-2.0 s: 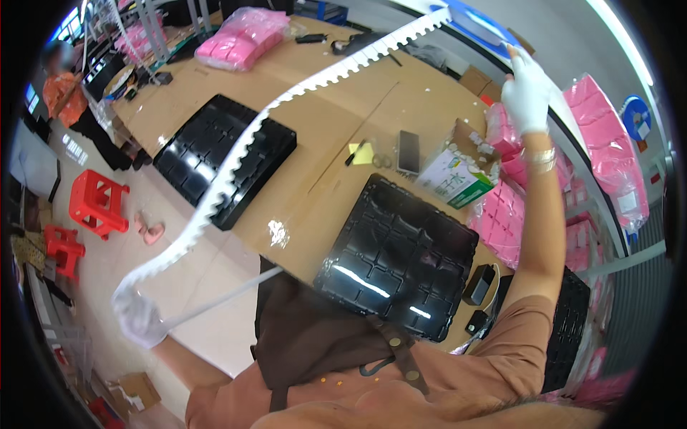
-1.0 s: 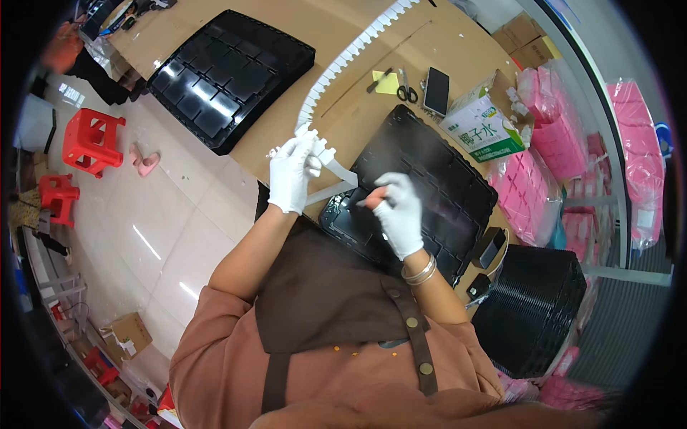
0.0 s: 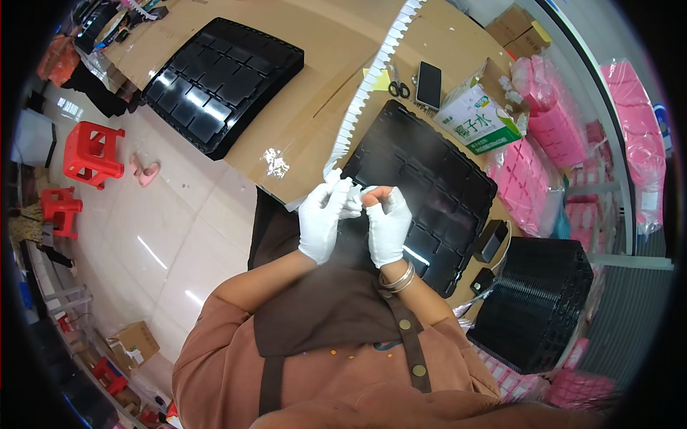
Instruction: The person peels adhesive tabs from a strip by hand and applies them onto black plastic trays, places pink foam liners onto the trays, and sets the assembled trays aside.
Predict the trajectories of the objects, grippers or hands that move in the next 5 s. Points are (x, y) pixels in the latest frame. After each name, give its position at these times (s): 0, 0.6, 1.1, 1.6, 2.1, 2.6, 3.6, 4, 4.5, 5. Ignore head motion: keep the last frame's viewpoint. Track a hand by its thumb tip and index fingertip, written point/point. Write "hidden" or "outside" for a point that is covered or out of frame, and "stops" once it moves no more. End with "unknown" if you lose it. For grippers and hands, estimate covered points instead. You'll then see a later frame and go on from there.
white strip of adhesive tabs: (362, 94) (370, 107) (392, 117) (391, 127) (396, 110) (383, 88) (345, 59) (375, 56) (386, 88) (386, 88)
pink foam liner: hidden hidden hidden hidden hidden hidden (518, 171) (522, 178) (454, 184) (427, 187)
left hand: (343, 183)/(350, 189) (342, 162)/(348, 156) (355, 168)/(362, 172) (382, 200)/(390, 208) (385, 184)/(391, 185) (358, 171)/(365, 173) (282, 165)/(285, 169) (267, 142)/(266, 141) (395, 190)/(397, 195) (387, 172)/(385, 169)
right hand: (364, 196)/(368, 194) (445, 252)/(451, 253) (443, 277)/(444, 277) (406, 224)/(410, 224) (410, 218)/(414, 217) (482, 190)/(482, 191) (503, 170)/(503, 172) (524, 182)/(521, 180) (416, 216)/(417, 210) (454, 238)/(457, 243)

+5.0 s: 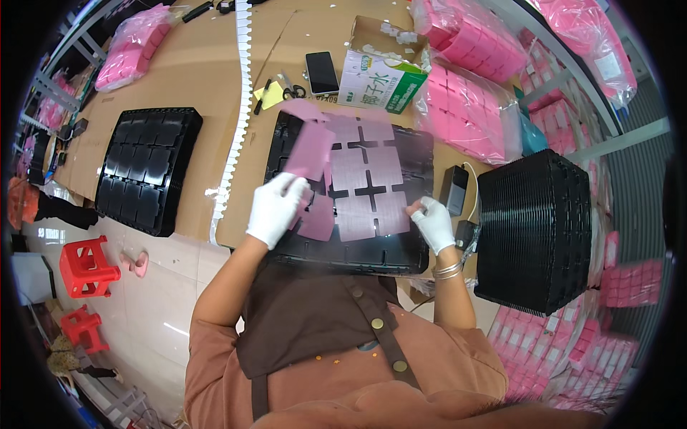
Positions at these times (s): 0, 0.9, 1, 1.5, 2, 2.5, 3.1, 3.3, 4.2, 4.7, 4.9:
black plastic tray: (349, 198) (349, 198) (349, 198) (349, 198) (349, 198) (349, 198) (347, 192) (345, 189) (100, 139) (137, 161) (138, 167)
pink foam liner: (352, 174) (350, 190) (350, 191) (350, 190) (348, 190) (347, 188) (348, 190) (347, 187) hidden hidden hidden
left hand: (299, 182)/(301, 178) (286, 222)/(266, 192) (284, 225)/(266, 196) (315, 185)/(297, 156) (314, 161)/(303, 141) (304, 190)/(302, 162) (273, 265)/(279, 253) (259, 223)/(260, 216) (114, 215)/(108, 215) (172, 193)/(169, 197) (172, 189)/(168, 187)
right hand: (408, 208)/(416, 210) (420, 236)/(422, 242) (418, 237)/(419, 244) (409, 194)/(425, 176) (383, 181)/(408, 154) (408, 196)/(418, 170) (415, 271)/(415, 267) (431, 245)/(434, 245) (364, 208)/(361, 199) (372, 219)/(370, 215) (367, 217)/(365, 214)

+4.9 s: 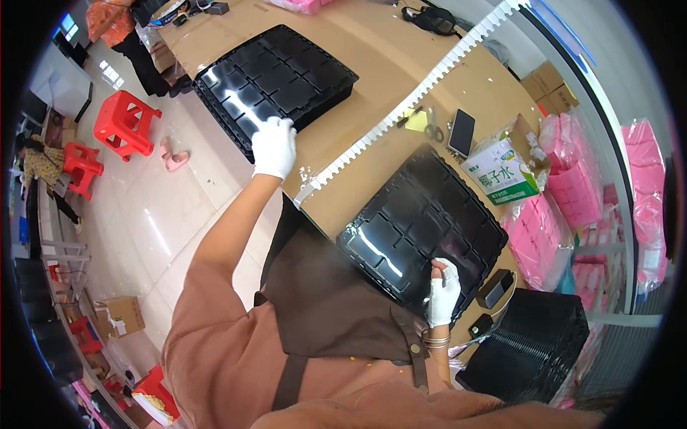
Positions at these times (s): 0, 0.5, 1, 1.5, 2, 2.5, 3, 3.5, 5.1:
white strip of adhesive tabs: (412, 101) (412, 101) (386, 119) (395, 134) (402, 128) (394, 102) (386, 111) (374, 122) (388, 142)
left hand: (289, 129)/(286, 124) (288, 140)/(284, 136) (318, 215)/(305, 203) (333, 214)/(338, 213) (350, 199)/(355, 196) (326, 195)/(331, 195) (343, 193)/(349, 195) (345, 206)/(348, 202) (371, 203)/(375, 202)
right hand: (436, 269)/(435, 265) (424, 270)/(424, 266) (405, 255)/(405, 249) (345, 236)/(347, 232) (367, 241)/(371, 240) (436, 165)/(438, 168) (419, 193)/(422, 195) (361, 225)/(365, 223) (397, 241)/(401, 241)

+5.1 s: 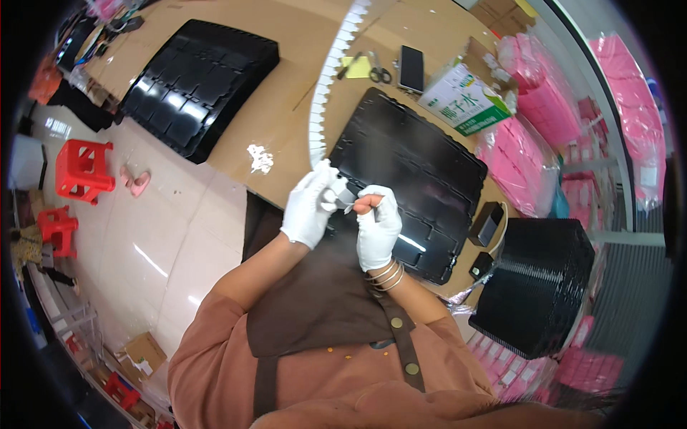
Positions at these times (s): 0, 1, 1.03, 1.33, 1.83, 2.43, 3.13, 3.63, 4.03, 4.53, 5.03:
white strip of adhesive tabs: (321, 97) (324, 94) (324, 94) (332, 97) (333, 99) (326, 102) (322, 88) (321, 85) (326, 91) (316, 75) (356, 64)
left hand: (321, 167)/(327, 164) (322, 179)/(329, 179) (324, 179)/(331, 180) (313, 182)/(322, 184) (319, 182)/(327, 187) (325, 194)/(333, 193) (293, 165)/(301, 161) (292, 164)/(300, 164) (294, 165)/(300, 163) (273, 167)/(261, 153) (223, 186)/(216, 174)
right hand: (361, 200)/(366, 199) (473, 180)/(476, 183) (467, 178)/(470, 181) (473, 168)/(473, 168) (485, 177)/(487, 179) (344, 202)/(348, 199) (438, 269)/(440, 266) (436, 269)/(440, 268) (435, 263)/(438, 263) (520, 152)/(517, 153) (495, 148)/(495, 147)

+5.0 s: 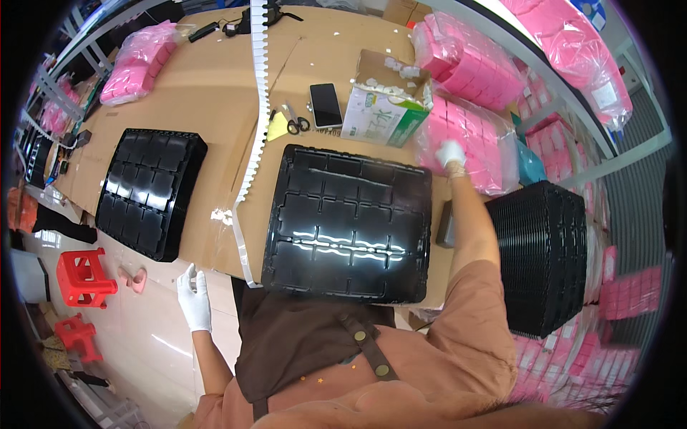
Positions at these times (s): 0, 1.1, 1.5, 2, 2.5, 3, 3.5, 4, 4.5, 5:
pink foam liner: (464, 142) (366, 199) (354, 205) (351, 204) (351, 210) (351, 224) stops
left hand: (199, 273)/(191, 264) (313, 201)/(319, 200) (304, 213)/(292, 185) (288, 241)/(266, 211) (283, 241)/(264, 215) (282, 260)/(269, 233) (319, 218)/(302, 187) (317, 197)/(308, 175) (301, 238)/(305, 209) (280, 291)/(289, 280)
right hand: (443, 143)/(444, 141) (427, 225)/(431, 223) (412, 235)/(425, 223) (408, 241)/(421, 241) (403, 244)/(411, 244) (410, 257)/(411, 263) (401, 217)/(422, 194) (383, 217)/(407, 191) (404, 239)/(414, 213) (405, 302)/(405, 290)

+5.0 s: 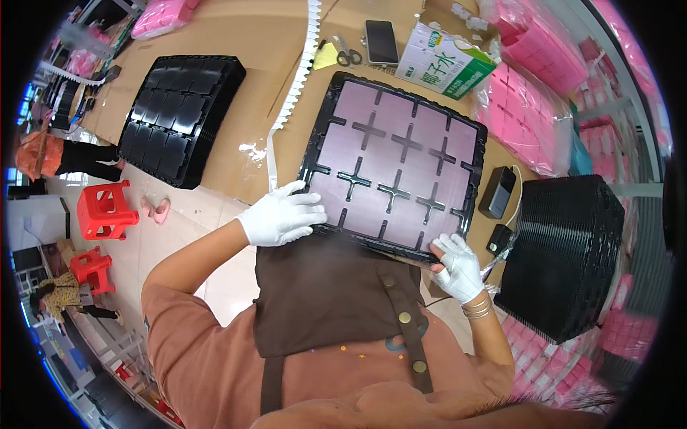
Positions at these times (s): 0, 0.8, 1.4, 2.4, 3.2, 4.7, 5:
white strip of adhesive tabs: (293, 97) (293, 97) (293, 97) (301, 57) (302, 61) (273, 78) (275, 82)
black plastic tray: (391, 167) (399, 150) (138, 92) (159, 123) stops
pink foam liner: (392, 166) (399, 150) hidden hidden hidden hidden hidden
left hand: (305, 229)/(317, 219) (293, 175)/(287, 173) (156, 140)/(152, 133) (294, 135)/(282, 141) (286, 151)/(298, 154) (278, 165)/(284, 165) (275, 171)/(281, 172)
right hand: (435, 265)/(438, 252) (464, 235)/(491, 220) (410, 208)/(411, 188) (359, 185)/(356, 177) (308, 186)/(312, 187) (302, 174)/(307, 173) (301, 180)/(304, 177)

